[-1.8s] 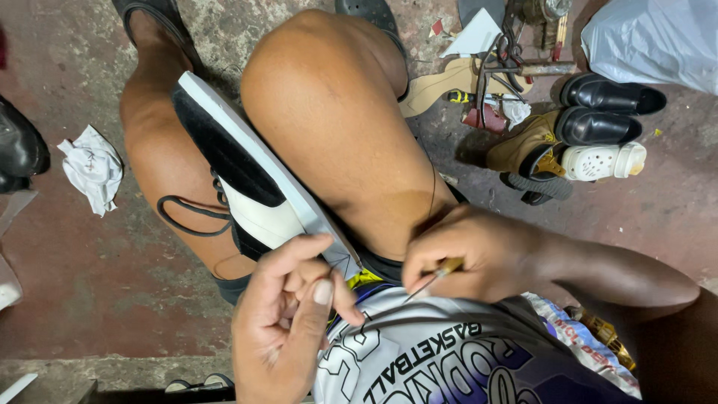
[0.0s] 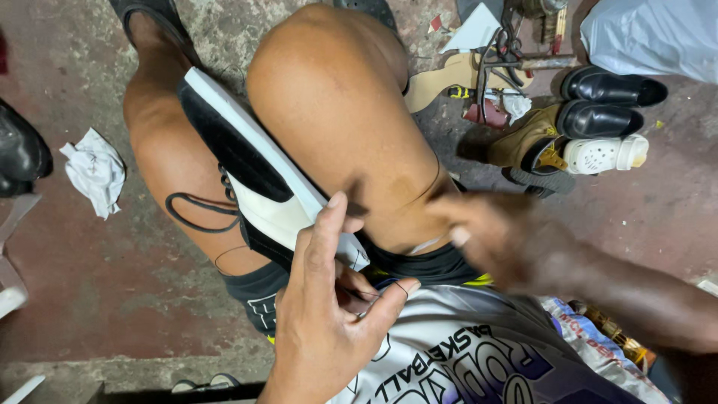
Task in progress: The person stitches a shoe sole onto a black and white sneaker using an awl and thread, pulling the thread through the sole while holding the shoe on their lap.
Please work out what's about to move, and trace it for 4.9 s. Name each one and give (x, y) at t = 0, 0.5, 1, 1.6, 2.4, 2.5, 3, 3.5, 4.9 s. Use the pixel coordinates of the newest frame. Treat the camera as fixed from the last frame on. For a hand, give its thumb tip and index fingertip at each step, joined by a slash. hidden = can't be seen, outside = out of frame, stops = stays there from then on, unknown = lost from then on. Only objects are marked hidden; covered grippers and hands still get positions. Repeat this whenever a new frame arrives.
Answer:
black and white sneaker: (267, 189) (273, 188) (281, 195) (281, 197) (279, 199) (280, 194) (284, 204) (291, 209) (281, 193)
stitching awl: hidden (431, 239) (407, 241) (435, 236) (472, 200) (469, 185) (365, 214) (375, 197) (388, 267)
black thread: (420, 198) (399, 225) (424, 199) (405, 211) (414, 225) (414, 219) (428, 171) (431, 165) (424, 189)
left hand: (410, 290)/(331, 196) (293, 271)/(288, 259) (227, 300)/(215, 350) (323, 277)/(309, 286) (317, 280)/(312, 275) (320, 277)/(313, 277) (331, 293)/(324, 295) (331, 285)/(316, 286) (327, 293)/(327, 264)
right hand: (475, 234)/(449, 223) (402, 279)/(389, 200) (365, 274)/(361, 220) (417, 288)/(401, 185) (442, 213)/(448, 223) (448, 192)/(445, 217) (331, 228)/(359, 230) (352, 207)/(372, 223) (414, 271)/(380, 258)

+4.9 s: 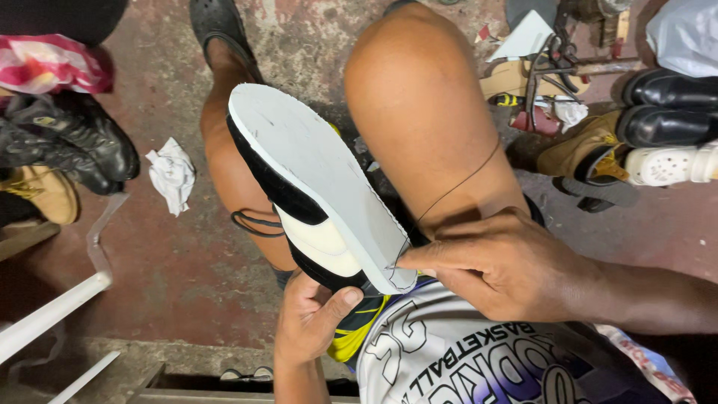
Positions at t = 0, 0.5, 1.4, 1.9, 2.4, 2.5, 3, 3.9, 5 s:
black and white sneaker: (316, 196) (314, 204) (319, 205) (346, 183) (337, 195) (335, 195) (326, 200) (325, 209) (297, 198)
stitching awl: (413, 267) (408, 251) (439, 226) (456, 211) (448, 226) (438, 232) (409, 251) (407, 252) (432, 261)
black thread: (449, 193) (428, 191) hidden hidden (367, 292) (380, 273) (450, 174) (439, 188) (424, 186)
left hand: (356, 291)/(358, 263) (395, 302)/(371, 262) (392, 305)/(369, 270) (316, 310)/(298, 291) (312, 286)/(330, 282) (332, 273)/(342, 270) (349, 272)/(342, 286) (348, 286)/(343, 296) (356, 265)/(352, 255)
right hand: (438, 272)/(406, 258) (435, 258)/(411, 245) (428, 246)/(425, 241) (441, 227)/(436, 230) (433, 241)/(421, 235) (426, 245)/(417, 239) (417, 254)/(418, 247) (413, 262)/(421, 239) (419, 284)/(403, 241)

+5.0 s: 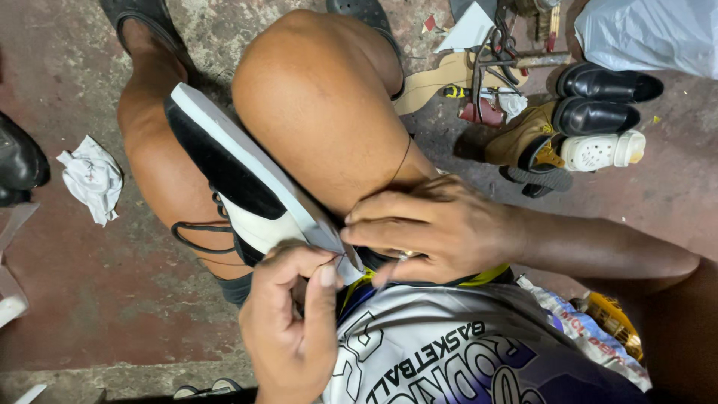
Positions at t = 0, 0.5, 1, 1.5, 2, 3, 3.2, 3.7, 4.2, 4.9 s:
black and white sneaker: (256, 196) (254, 200) (252, 200) (258, 195) (282, 205) (279, 201) (276, 211) (279, 212) (291, 219) (274, 212)
stitching awl: (404, 257) (365, 274) (381, 270) (393, 267) (407, 253) (440, 245) (385, 253) (424, 216) (361, 302) (412, 238)
black thread: (393, 180) (414, 175) (401, 219) (400, 211) (388, 236) (396, 223) (424, 192) (389, 240) (413, 204) (411, 171)
left hand: (325, 266)/(320, 256) (398, 284)/(328, 202) (411, 294)/(326, 202) (394, 282)/(336, 214) (299, 281)/(282, 287) (309, 286)/(295, 294) (302, 280)/(288, 312) (308, 284)/(307, 270) (335, 293)/(311, 314) (333, 272)/(315, 258)
right hand: (391, 282)/(373, 237) (371, 278)/(371, 266) (656, 17)/(651, 2) (424, 255)/(402, 229) (375, 301)/(366, 222) (421, 282)/(407, 193) (378, 292)/(356, 215) (394, 238)/(403, 250) (336, 299)/(372, 280) (397, 204)/(385, 236)

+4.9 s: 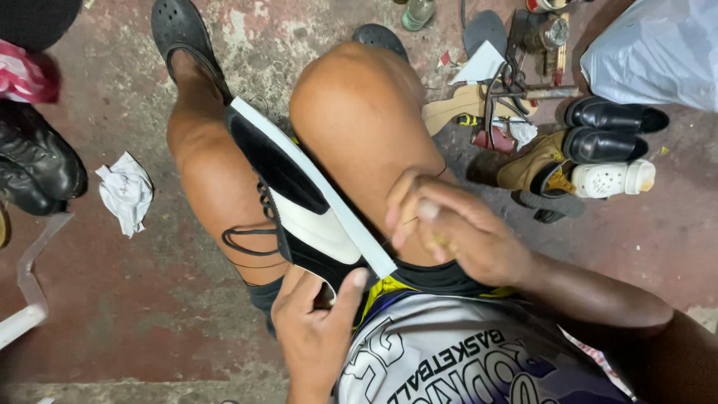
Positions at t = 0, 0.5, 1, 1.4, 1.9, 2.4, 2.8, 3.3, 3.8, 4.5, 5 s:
black and white sneaker: (305, 211) (284, 219) (296, 221) (327, 238) (347, 257) (356, 254) (356, 248) (373, 246) (408, 232) (385, 242) (375, 246)
stitching awl: (440, 236) (384, 301) (373, 290) (398, 290) (413, 291) (416, 294) (437, 277) (462, 255) (489, 233) (480, 238) (469, 255)
black thread: (440, 173) (442, 195) (437, 192) (419, 204) (419, 211) (433, 207) (434, 205) (447, 189) (398, 232) (421, 209) (431, 202)
left hand: (358, 269)/(341, 256) (322, 314)/(329, 273) (332, 312)/(335, 276) (359, 327)/(356, 304) (359, 329)/(357, 306) (370, 322)/(360, 314) (370, 315)/(358, 316) (278, 343)/(292, 348) (359, 299)/(325, 273) (394, 319)/(391, 304) (322, 344)/(340, 350)
right hand: (426, 203)/(413, 234) (423, 296)/(387, 284) (413, 292)/(380, 279) (441, 292)/(406, 275) (449, 288)/(417, 285) (444, 285)/(419, 281) (439, 292)/(431, 292) (438, 275)/(433, 277) (471, 250)/(468, 251) (461, 259)/(457, 257) (444, 273)/(440, 275)

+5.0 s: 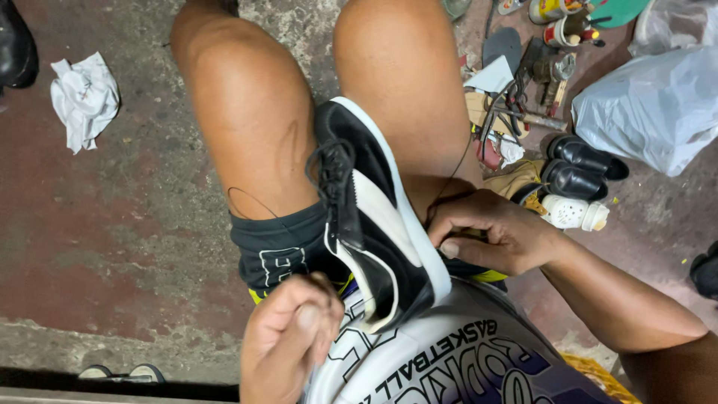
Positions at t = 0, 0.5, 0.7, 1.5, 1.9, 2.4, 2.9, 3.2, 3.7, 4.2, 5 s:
black and white sneaker: (375, 213) (367, 214) (364, 213) (361, 219) (350, 213) (345, 215) (345, 219) (344, 220) (339, 226) (356, 198) (355, 195)
stitching awl: (471, 235) (461, 241) (457, 244) hidden hidden hidden hidden hidden (467, 224) (474, 241) (422, 270)
black thread: (458, 168) (448, 176) (446, 179) (442, 185) (438, 180) (433, 183) (434, 185) (438, 186) (423, 251) (447, 253) (407, 272)
left hand: (313, 300)/(330, 310) (313, 284)/(321, 273) (245, 289)/(226, 291) (315, 288)/(334, 286) (349, 285)/(345, 302) (351, 285)/(349, 299) (350, 299)/(350, 307) (346, 302)/(349, 313) (331, 298)/(332, 288) (435, 255)/(429, 242) (439, 294)/(414, 196)
right hand: (442, 250)/(438, 251) (440, 256)/(428, 256) (438, 254)/(428, 253) (433, 260)/(426, 260) (429, 281)/(425, 260) (441, 267)/(427, 260) (436, 270)/(422, 255) (425, 268)/(437, 253) (448, 245)/(498, 227) (451, 264)/(488, 242) (427, 276)/(423, 263)

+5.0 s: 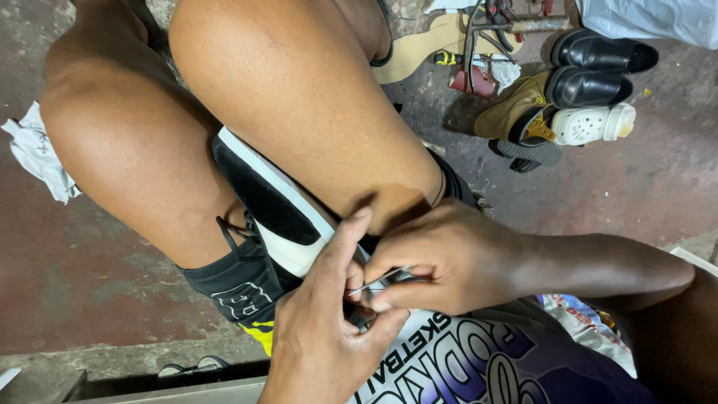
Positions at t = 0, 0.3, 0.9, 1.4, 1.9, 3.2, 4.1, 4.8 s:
black and white sneaker: (287, 222) (288, 220) (285, 220) (306, 231) (324, 227) (308, 232) stops
stitching awl: (387, 276) (398, 272) (418, 265) (435, 259) (424, 252) hidden (376, 295) (415, 237)
black thread: (366, 287) (414, 205) (424, 202) (419, 247) (432, 211) (441, 183) (422, 199) hidden
left hand: (403, 304)/(352, 207) (418, 317)/(345, 207) (418, 303)/(346, 200) (314, 310)/(311, 302) (253, 340)/(235, 330) (325, 304)/(303, 334) (344, 303)/(338, 317) (377, 338)/(359, 323)
right hand: (392, 283)/(388, 267) (549, 66)/(547, 60) (477, 266)/(455, 245) (411, 302)/(392, 236) (391, 303)/(378, 226) (415, 304)/(382, 219) (352, 306)/(381, 297) (393, 282)/(389, 230)

